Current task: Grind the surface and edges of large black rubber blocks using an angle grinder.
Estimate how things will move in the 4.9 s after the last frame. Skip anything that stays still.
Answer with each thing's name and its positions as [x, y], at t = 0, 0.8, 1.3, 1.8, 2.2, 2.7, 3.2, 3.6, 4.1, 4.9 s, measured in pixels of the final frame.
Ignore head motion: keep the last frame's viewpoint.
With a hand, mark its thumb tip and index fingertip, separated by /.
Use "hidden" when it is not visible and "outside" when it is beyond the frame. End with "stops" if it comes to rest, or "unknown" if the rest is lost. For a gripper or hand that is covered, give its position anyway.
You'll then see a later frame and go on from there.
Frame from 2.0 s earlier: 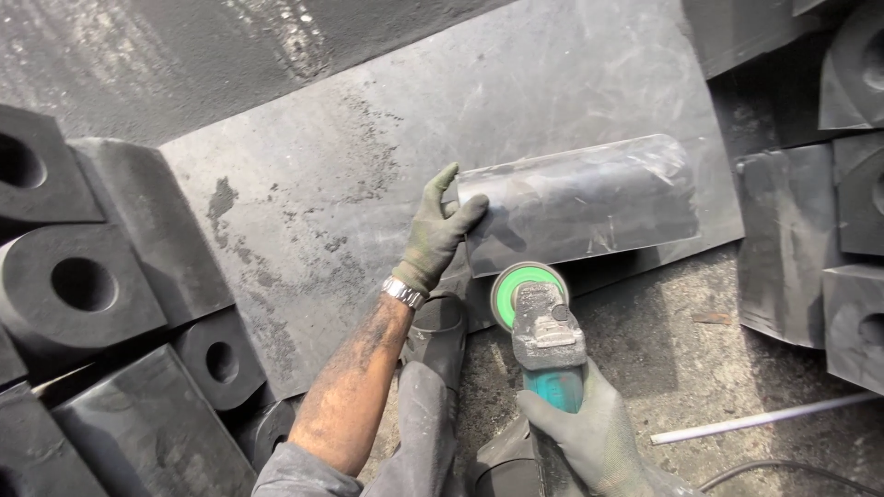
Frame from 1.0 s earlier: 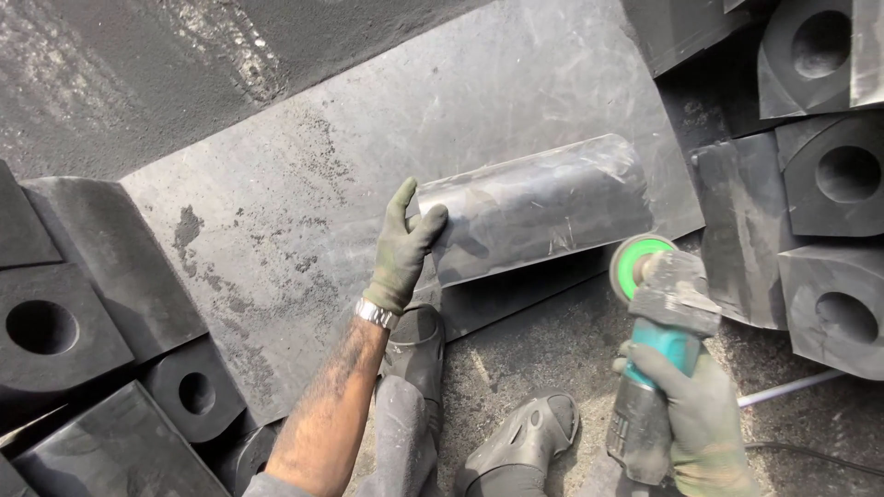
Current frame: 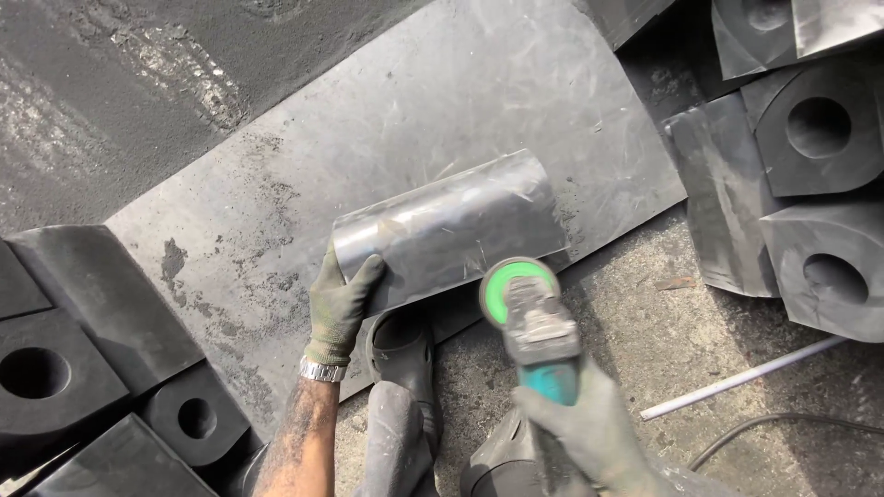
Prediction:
teal angle grinder with green disc: [543, 351] [655, 335] [631, 335] [576, 339] [484, 360] [450, 357] [451, 355] [543, 311] [582, 303] [592, 286]
black D-shaped rubber block with hole: [449, 232] [447, 232] [419, 148] [482, 217] [509, 244] [511, 244] [510, 244] [506, 248] [500, 256] [491, 255]
left hand: [380, 257]/[341, 225] [379, 251]/[344, 222] [338, 172]/[321, 137] [385, 224]/[400, 228] [400, 247]/[422, 259] [396, 244]/[420, 260] [401, 245]/[423, 266] [398, 246]/[418, 265] [397, 243]/[414, 263] [393, 242]/[412, 252]
right hand: [516, 391]/[536, 367] [625, 358]/[627, 347] [609, 362]/[605, 358] [548, 392]/[565, 365] [459, 412]/[485, 354] [425, 407]/[458, 357] [427, 402]/[457, 358] [517, 350]/[532, 326] [555, 336]/[563, 317] [564, 319]/[575, 303]

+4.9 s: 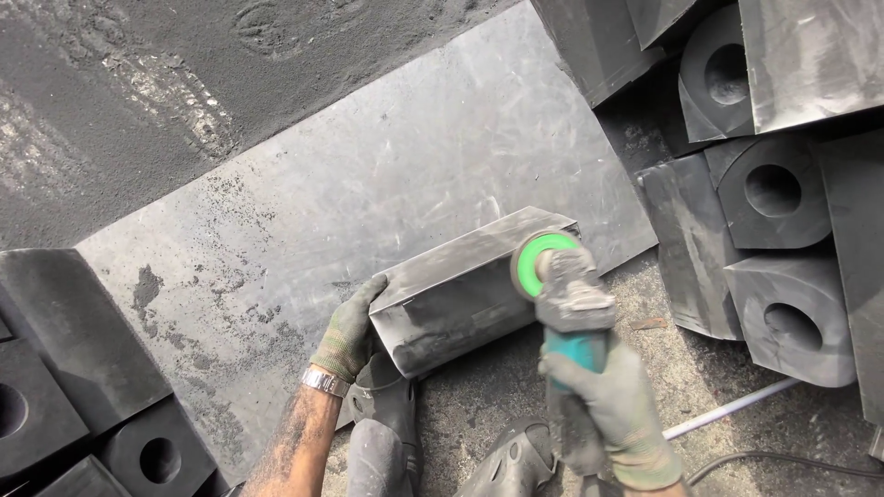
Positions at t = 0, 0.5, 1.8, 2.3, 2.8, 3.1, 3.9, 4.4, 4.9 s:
teal angle grinder with green disc: [575, 329] [543, 334] hidden hidden hidden [829, 463] [830, 491] outside outside
black D-shaped rubber block with hole: [477, 291] [479, 290] [502, 305] [476, 248] [540, 334] [529, 337] [543, 360] [549, 412] [508, 331]
left hand: [380, 277]/[399, 287] [380, 275]/[400, 286] [622, 277]/[565, 250] [549, 142]/[465, 154] [566, 318]/[489, 286] [592, 315]/[514, 290] [555, 343]/[534, 281] [550, 350]/[477, 267] [484, 322]/[454, 259]
right hand: [548, 362]/[559, 344] [526, 374]/[535, 345] unknown

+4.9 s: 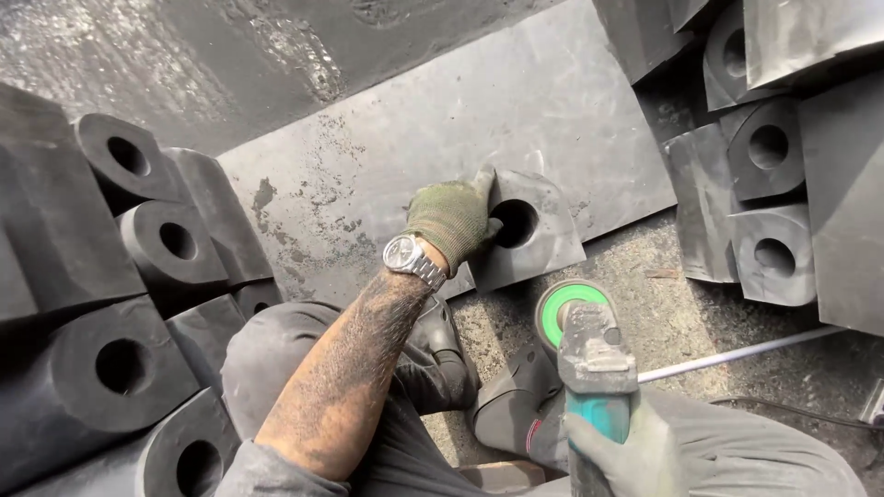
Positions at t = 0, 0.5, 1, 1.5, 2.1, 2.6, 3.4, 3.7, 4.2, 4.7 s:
teal angle grinder with green disc: [595, 380] [600, 371] [612, 365] [606, 357] [581, 356] [572, 344] [579, 348] [603, 344] [590, 354] [579, 365]
left hand: [499, 224]/[482, 178] [490, 214]/[479, 191] [490, 210]/[485, 176] [492, 212]/[487, 172] [485, 199]/[495, 176] [483, 192]/[501, 177] stops
right hand: [569, 412]/[593, 384] [566, 408]/[596, 379] [575, 396]/[604, 375] [583, 386]/[613, 370] [562, 394]/[586, 364] [547, 383]/[571, 353] [566, 384]/[580, 369] [568, 383]/[587, 371] [562, 401]/[577, 381] [555, 405]/[575, 376]

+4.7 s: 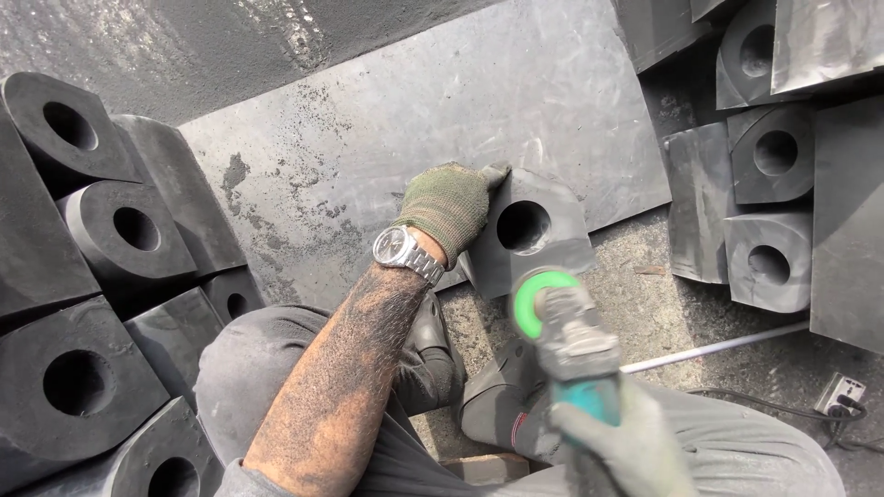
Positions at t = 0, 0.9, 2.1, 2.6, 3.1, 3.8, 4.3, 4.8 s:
teal angle grinder with green disc: [577, 369] [561, 381] [591, 357] [575, 363] [556, 373] [551, 384] [565, 377] [649, 354]
right hand: [553, 411]/[572, 379] [550, 421]/[573, 382] [574, 388]/[583, 375] [570, 397]/[582, 382] [545, 405]/[566, 381] [530, 428]/[550, 392] [554, 420]/[575, 384] [632, 387]/[632, 367]

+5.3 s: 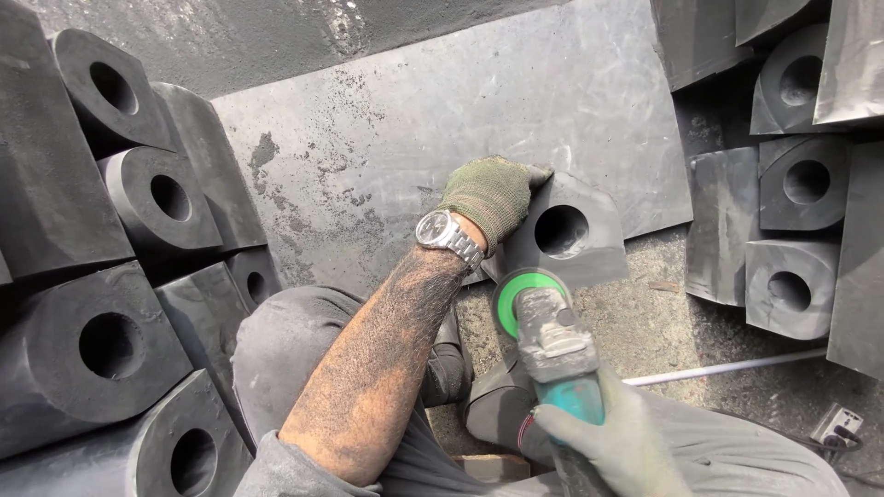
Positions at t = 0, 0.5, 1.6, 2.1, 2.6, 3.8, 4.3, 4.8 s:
teal angle grinder with green disc: [558, 366] [562, 353] [669, 358] [682, 404] [596, 429] [618, 396] [604, 390] [581, 382]
black D-shaped rubber block with hole: [559, 236] [565, 235] [569, 238] [547, 232] [548, 260] stops
left hand: [528, 184]/[548, 175] [524, 185]/[554, 173] [539, 209]/[539, 192] [534, 215]/[545, 166] [563, 233]/[607, 216] [605, 195]/[586, 201] [603, 193]/[576, 206] [602, 190]/[577, 204]
right hand: [546, 408]/[571, 367] [542, 390]/[564, 359] [641, 396]/[639, 380] [660, 441]/[668, 415] [576, 469]/[607, 425] [604, 430]/[626, 404] [596, 423]/[613, 394] [565, 420]/[586, 395]

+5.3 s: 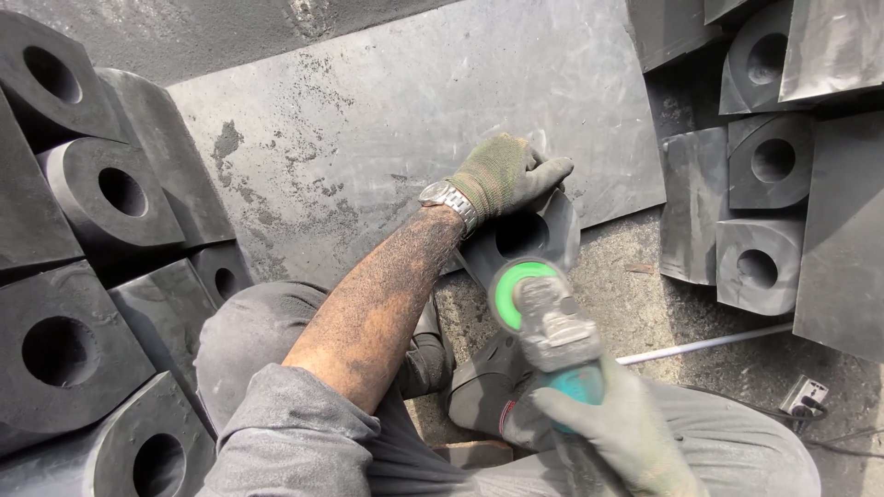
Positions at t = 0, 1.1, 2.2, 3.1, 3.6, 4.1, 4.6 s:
teal angle grinder with green disc: [562, 353] [655, 365] [556, 366] [573, 361] [564, 374] [555, 381] [553, 388]
left hand: [567, 171]/[540, 186] [495, 227]/[482, 181] [514, 147]/[504, 167] stops
right hand: [539, 390]/[557, 365] [640, 382]/[629, 366] [544, 390]/[559, 358] [557, 384]/[567, 362] [552, 401]/[564, 369] [544, 414]/[556, 380] [539, 422]/[551, 374]

